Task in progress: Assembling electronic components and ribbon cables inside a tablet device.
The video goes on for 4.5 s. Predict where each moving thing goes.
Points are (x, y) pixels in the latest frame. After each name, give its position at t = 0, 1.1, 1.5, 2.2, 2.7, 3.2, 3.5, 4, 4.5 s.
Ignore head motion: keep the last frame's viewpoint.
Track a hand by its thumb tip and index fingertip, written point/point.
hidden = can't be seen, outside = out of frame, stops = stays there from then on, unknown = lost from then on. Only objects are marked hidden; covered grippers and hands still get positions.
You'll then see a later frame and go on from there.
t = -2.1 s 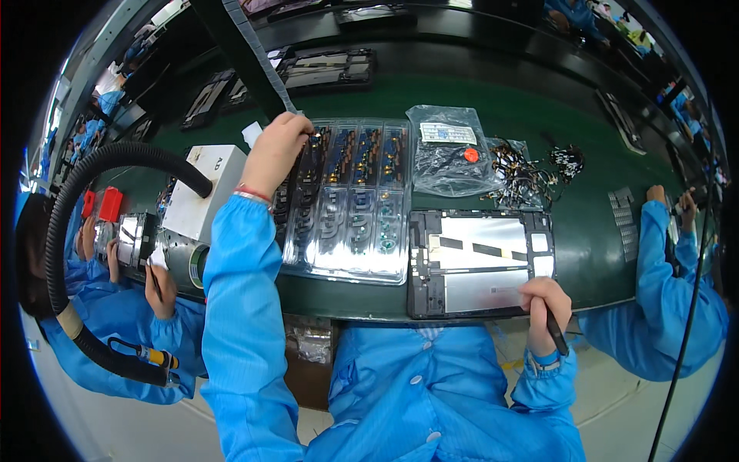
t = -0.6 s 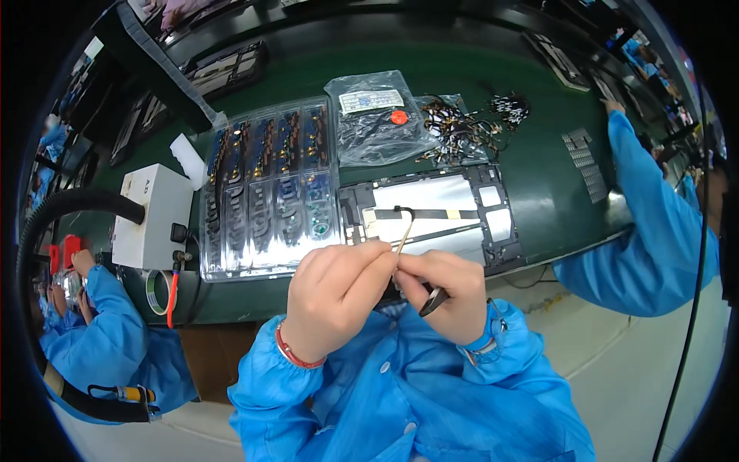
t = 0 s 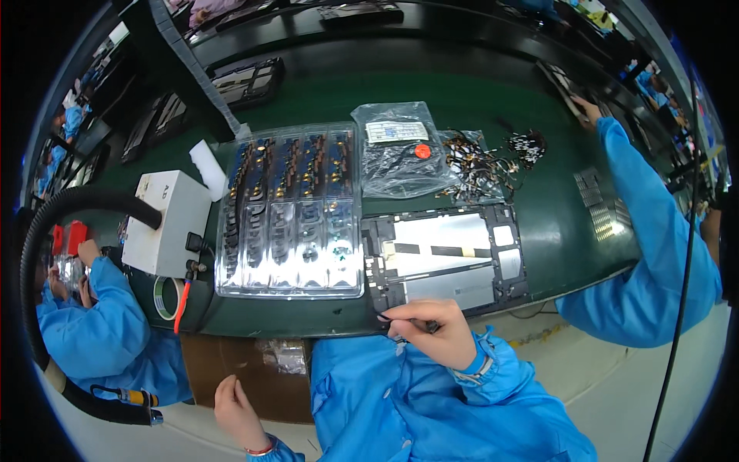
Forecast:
black tweezers: (425, 328) (415, 345) (445, 328) (452, 337) (448, 346) (468, 335) (533, 312) (464, 238) (461, 247)
thin ribbon cable: (376, 312) (377, 325) (400, 295) (396, 294) (388, 309) (403, 323) (483, 314) (445, 209) (445, 212)
left hand: (231, 384)/(228, 377) (350, 312)/(346, 296) (387, 318)/(387, 299) (388, 301)/(381, 290) (374, 310)/(372, 298) (270, 230)/(270, 223) (263, 253)/(269, 236) (427, 217)/(427, 186) (429, 220)/(435, 182)
right hand: (394, 327)/(382, 315) (391, 352)/(378, 335) (393, 324)/(393, 307) (395, 317)/(399, 303) (392, 329)/(392, 314) (413, 335)/(418, 322) (492, 293)/(496, 288) (461, 217)/(456, 205) (461, 228)/(452, 211)

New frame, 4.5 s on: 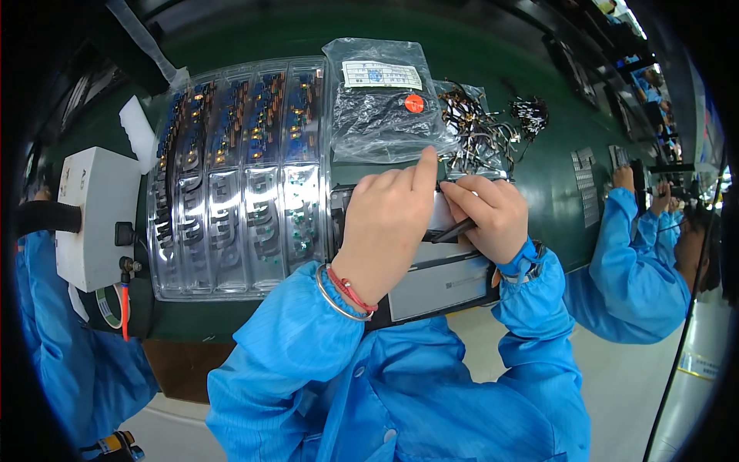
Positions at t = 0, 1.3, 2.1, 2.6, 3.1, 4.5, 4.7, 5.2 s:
open tablet assembly: (421, 248) (421, 248) (421, 248) (420, 255) (431, 274) (587, 324) (514, 292) (426, 264)
black tweezers: (454, 231) (519, 203) (531, 209) (446, 224) (455, 244) hidden (544, 235) (446, 220)
thin ribbon cable: (440, 187) (466, 185) (477, 184) hidden hidden hidden hidden hidden
left hand: (420, 197)/(434, 151) (404, 224)/(431, 199) (449, 242)/(447, 235) (412, 363)/(430, 331) (417, 339)/(432, 318) (501, 333)/(556, 325) (518, 325)/(523, 294) (439, 351)/(447, 316)
right hand: (454, 206)/(447, 186) (504, 195)/(507, 179) (522, 191)/(532, 167) (466, 208)/(442, 184) (469, 237)/(448, 208) (581, 217)/(604, 167) (561, 206)/(554, 150) (463, 223)/(444, 190)

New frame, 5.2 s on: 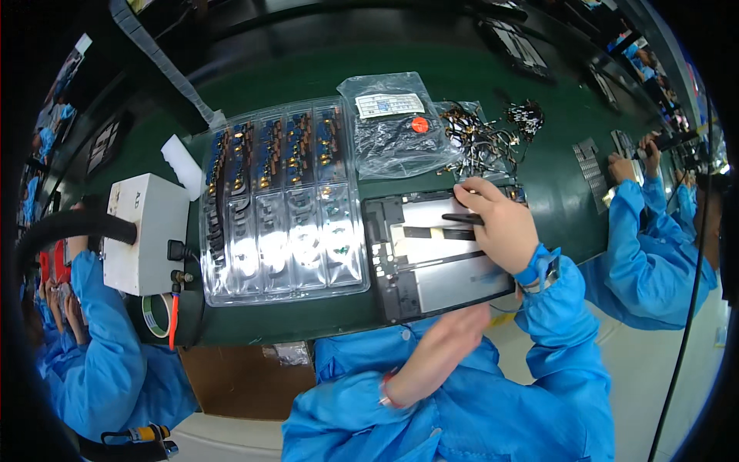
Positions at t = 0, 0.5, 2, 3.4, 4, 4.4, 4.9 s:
open tablet assembly: (445, 252) (451, 248) (263, 37) stops
open tablet assembly: (516, 49) (516, 49) (494, 37) (357, 245) (477, 255) (453, 243) (452, 245)
black tweezers: (463, 218) (539, 245) (532, 61) (547, 274) (506, 217) (480, 185) (452, 155)
left hand: (469, 338)/(475, 307) (386, 332)/(368, 304) (287, 334)/(257, 332) (341, 354)/(295, 282) (444, 348)/(458, 325) (415, 321)/(431, 296) (430, 198)/(408, 176)
right hand: (479, 219)/(458, 192) (533, 246)/(534, 227) (505, 54)/(509, 54) (539, 278)/(488, 258) (508, 290)/(499, 284) (497, 306)/(468, 313) (434, 165)/(427, 151)

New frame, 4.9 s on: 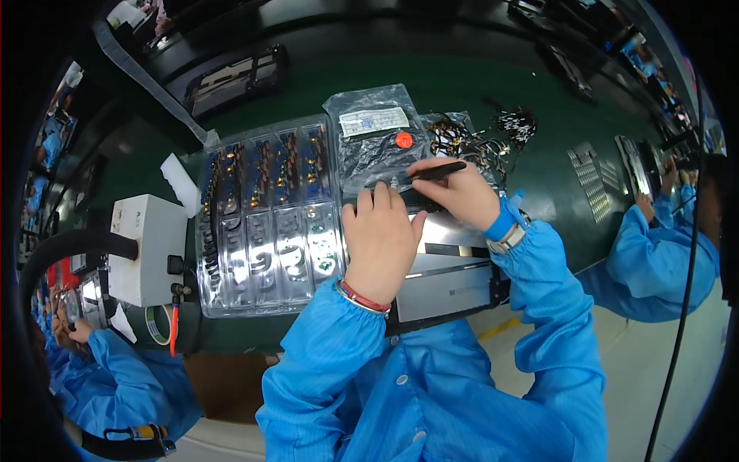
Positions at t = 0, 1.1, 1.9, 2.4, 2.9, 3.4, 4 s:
black tweezers: (435, 172) (441, 172) (210, 399) (203, 413) (516, 203) (484, 215) (488, 211)
small black button strip: hidden (395, 173) hidden hidden (460, 199) (439, 209) (438, 209)
left hand: (415, 216)/(394, 194) (414, 214)/(395, 194) (199, 422)/(191, 402) (191, 428)/(177, 406) (390, 314)/(393, 280) (431, 230)/(429, 195) (431, 232)/(430, 194)
right hand: (418, 183)/(411, 169) (421, 180)/(414, 166) (194, 414)/(196, 417) (191, 424)/(189, 423) (480, 211)/(473, 197) (461, 219)/(456, 203) (465, 215)/(460, 199)

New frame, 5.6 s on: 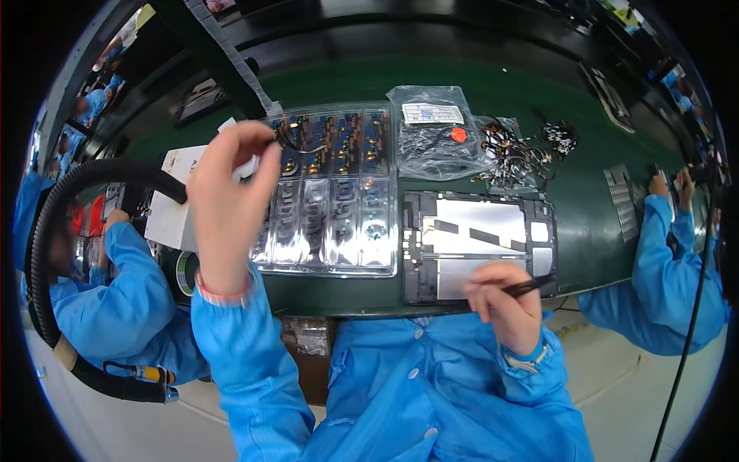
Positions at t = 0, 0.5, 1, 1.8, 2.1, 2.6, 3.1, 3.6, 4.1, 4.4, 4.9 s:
black tweezers: (520, 288) (488, 276) (448, 327) (434, 335) (432, 352) (468, 333) (467, 335) (479, 316) (554, 318) (529, 220) (488, 240)
thin ribbon cable: (298, 147) (453, 262) (447, 255) (395, 289) (396, 324) (409, 306) (413, 283) (417, 300) (491, 303) (498, 192) (483, 198)
left hand: (271, 154)/(271, 136) (432, 317)/(443, 302) (417, 290)/(427, 276) (286, 341)/(281, 333) (360, 310)/(352, 286) (396, 307)/(398, 297) (401, 285)/(400, 272) (318, 195)/(318, 189) (326, 204)/(325, 189) (455, 207)/(465, 194) (461, 205)/(470, 171)
right hand: (489, 290)/(473, 277) (440, 276)/(428, 266) (434, 298)/(432, 279) (409, 328)/(400, 313) (407, 345)/(399, 329) (411, 319)/(410, 305) (418, 298)/(418, 285) (430, 306)/(429, 293) (511, 294)/(513, 288) (528, 212)/(526, 198) (498, 217)/(493, 198)

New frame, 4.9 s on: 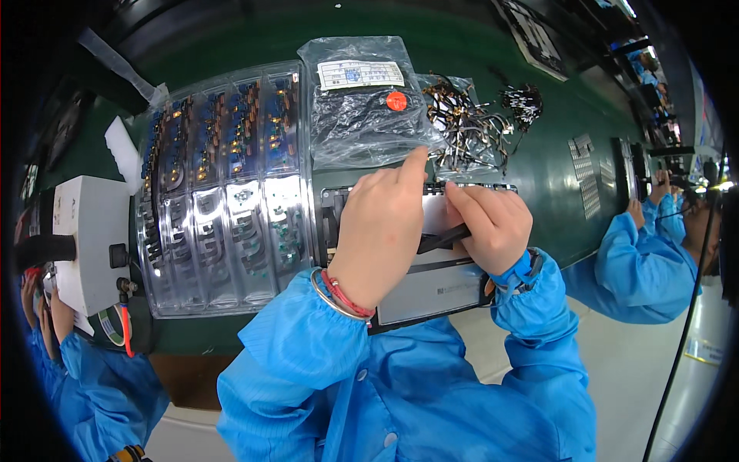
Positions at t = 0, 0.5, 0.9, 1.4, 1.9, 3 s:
black tweezers: (442, 239) (441, 235) (537, 216) (530, 202) (511, 212) (445, 223)
thin ribbon cable: (436, 187) (437, 187) (478, 191) (481, 192) (480, 189) hidden
left hand: (407, 196)/(420, 152) (410, 197)/(430, 152) (422, 209)/(462, 169) (400, 218)/(445, 182) (405, 228)/(430, 201) (407, 344)/(424, 321)
right hand: (455, 208)/(450, 187) (449, 209)/(444, 187) (519, 200)/(518, 178) (513, 203)/(517, 183) (504, 209)/(507, 184) (467, 209)/(442, 182)

